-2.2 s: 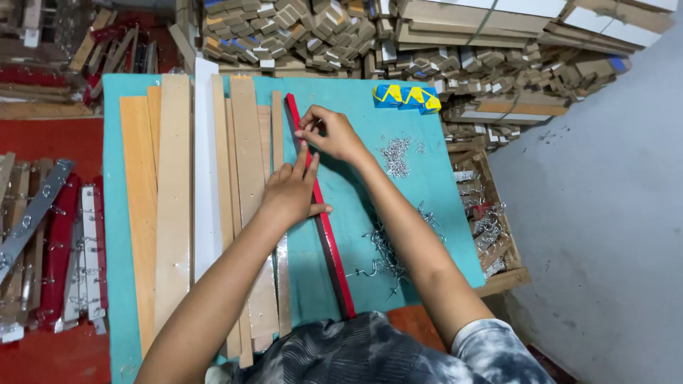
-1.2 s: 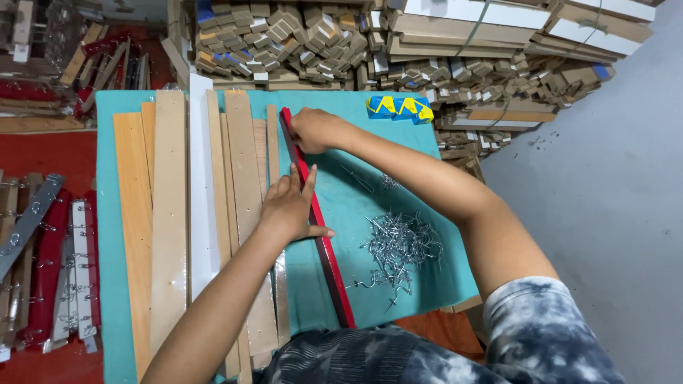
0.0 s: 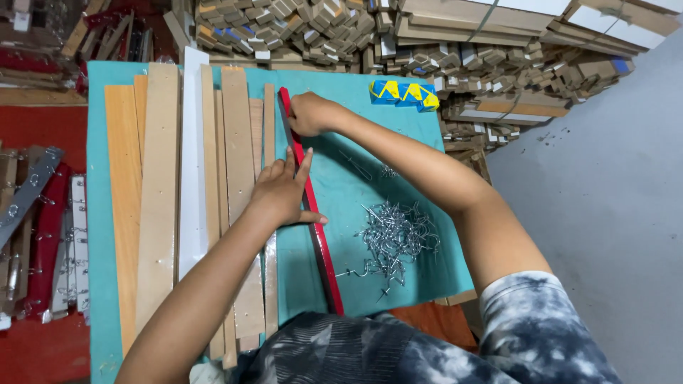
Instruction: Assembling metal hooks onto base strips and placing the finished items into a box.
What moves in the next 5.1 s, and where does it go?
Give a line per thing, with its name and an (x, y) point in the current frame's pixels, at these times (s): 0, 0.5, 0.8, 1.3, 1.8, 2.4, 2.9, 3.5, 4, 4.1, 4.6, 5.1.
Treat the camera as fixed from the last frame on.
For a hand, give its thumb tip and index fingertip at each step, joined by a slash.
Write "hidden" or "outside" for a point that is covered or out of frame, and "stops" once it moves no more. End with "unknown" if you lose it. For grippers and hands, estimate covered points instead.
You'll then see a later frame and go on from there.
right hand: (288, 122)/(298, 130) (295, 127)/(293, 115) (298, 123)/(300, 127) (292, 126)/(304, 125) (300, 117)/(296, 121) (292, 126)/(301, 121) (303, 125)/(302, 129) (300, 123)/(297, 120) (292, 122)/(300, 131) (289, 121)/(304, 134) (296, 122)/(306, 122) (289, 119)/(303, 143)

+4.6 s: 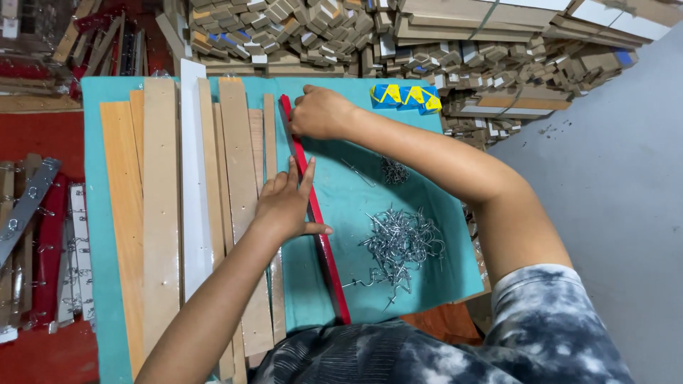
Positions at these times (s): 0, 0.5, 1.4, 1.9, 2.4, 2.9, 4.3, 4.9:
red base strip: (314, 207) (314, 205) (315, 173) (321, 175) (317, 175) (315, 177) stops
small screw eye: hidden hidden hidden (315, 95) (312, 96) (308, 96) (302, 103) (302, 100)
small screw eye: hidden hidden hidden hidden (412, 171) (409, 169) (323, 212) (326, 242)
left hand: (330, 233)/(310, 160) (330, 233)/(311, 160) (316, 211)/(313, 159) (314, 314)/(310, 256) (360, 297)/(360, 255) (351, 282)/(340, 249) (334, 288)/(319, 248) (331, 281)/(317, 243)
right hand: (297, 128)/(307, 128) (290, 126)/(305, 150) (388, 168)/(388, 164) (404, 168)/(404, 168) (414, 172)/(413, 167) (413, 169)/(406, 164) (324, 213)/(324, 203) (327, 242)/(329, 238)

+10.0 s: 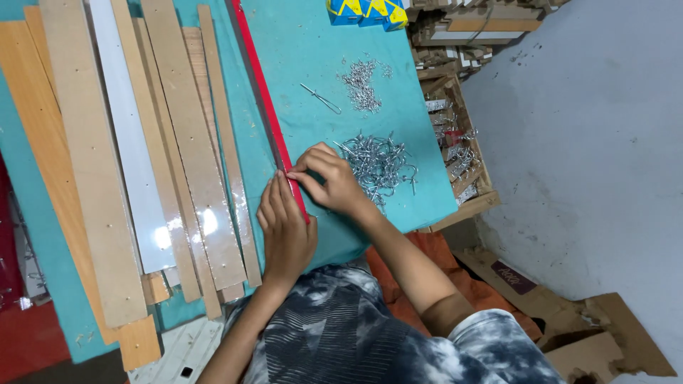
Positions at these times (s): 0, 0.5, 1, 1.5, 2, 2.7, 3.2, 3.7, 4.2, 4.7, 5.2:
small screw eye: (240, 9) (240, 11) (238, 10) (240, 13) (243, 12) (244, 12) (246, 15) (249, 14) (249, 11) (253, 8) (254, 8)

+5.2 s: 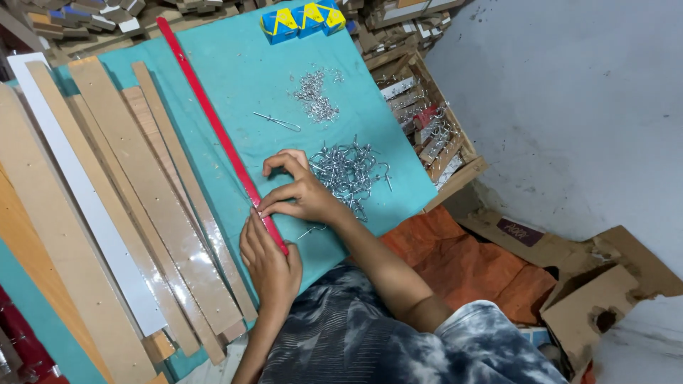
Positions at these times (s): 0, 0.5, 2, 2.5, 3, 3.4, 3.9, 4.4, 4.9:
red base strip: (224, 140) (219, 153) (253, 194) (147, 195) (243, 134) (250, 153) (273, 137) stops
small screw eye: (181, 57) (154, 77) hidden hidden (284, 217) (279, 220) (285, 212) (295, 202) (295, 202)
small screw eye: (257, 211) (238, 222) (258, 254) hidden hidden hidden (203, 76) stops
bunch of metal hooks: hidden hidden hidden hidden hidden hidden (350, 136) (338, 140) (295, 188)
left hand: (283, 245)/(255, 213) (277, 240)/(231, 219) (350, 289)/(302, 248) (113, 158)/(109, 202) outside/(170, 28) (184, 48)/(165, 37) (374, 159)/(351, 107) (350, 147)/(340, 123) (281, 189)/(269, 168)
right hand: (260, 217)/(258, 208) (335, 158)/(326, 154) (360, 138)/(355, 138) (352, 181)/(332, 161) (353, 171)/(352, 158) (349, 152)/(354, 152) (350, 111)/(349, 124) (358, 121)/(347, 114) (310, 128)/(304, 126)

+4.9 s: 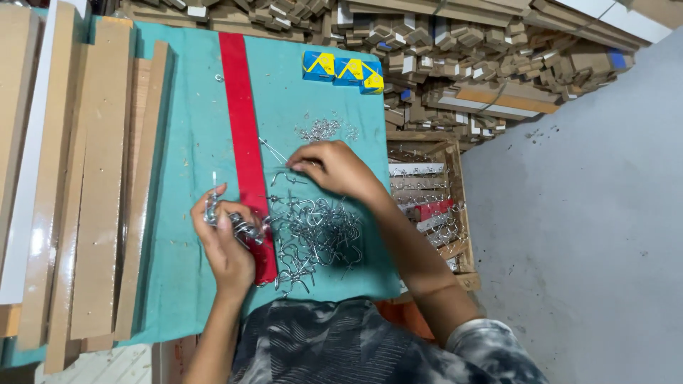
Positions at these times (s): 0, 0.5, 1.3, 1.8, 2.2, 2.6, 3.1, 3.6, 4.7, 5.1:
bunch of metal hooks: (235, 221) (195, 230) (196, 227) (194, 223) (176, 187) (193, 188) (194, 187) (184, 192) (169, 193) (170, 194)
long metal hook: (274, 151) (261, 149) (258, 144) (256, 140) (253, 136) (253, 137) (257, 139) (258, 147) stops
short curved metal hook: (284, 178) (284, 178) (284, 178) (284, 178) hidden hidden hidden hidden (266, 203) (262, 206)
left hand: (216, 216)/(221, 189) (171, 224)/(175, 199) (172, 220)/(179, 196) (171, 217)/(175, 194) (155, 178)/(159, 157) (166, 176)/(172, 157) (172, 179)/(179, 159) (158, 180)/(163, 160) (143, 186)/(145, 165) (144, 185)/(147, 164)
right hand: (292, 169)/(288, 164) (265, 145)/(269, 143) (233, 155)/(247, 156) (241, 156)/(232, 123) (243, 144)/(265, 153) (247, 145)/(264, 155) (249, 149)/(264, 160) (256, 165)/(269, 162) (272, 207)/(271, 206) (268, 209)/(266, 206)

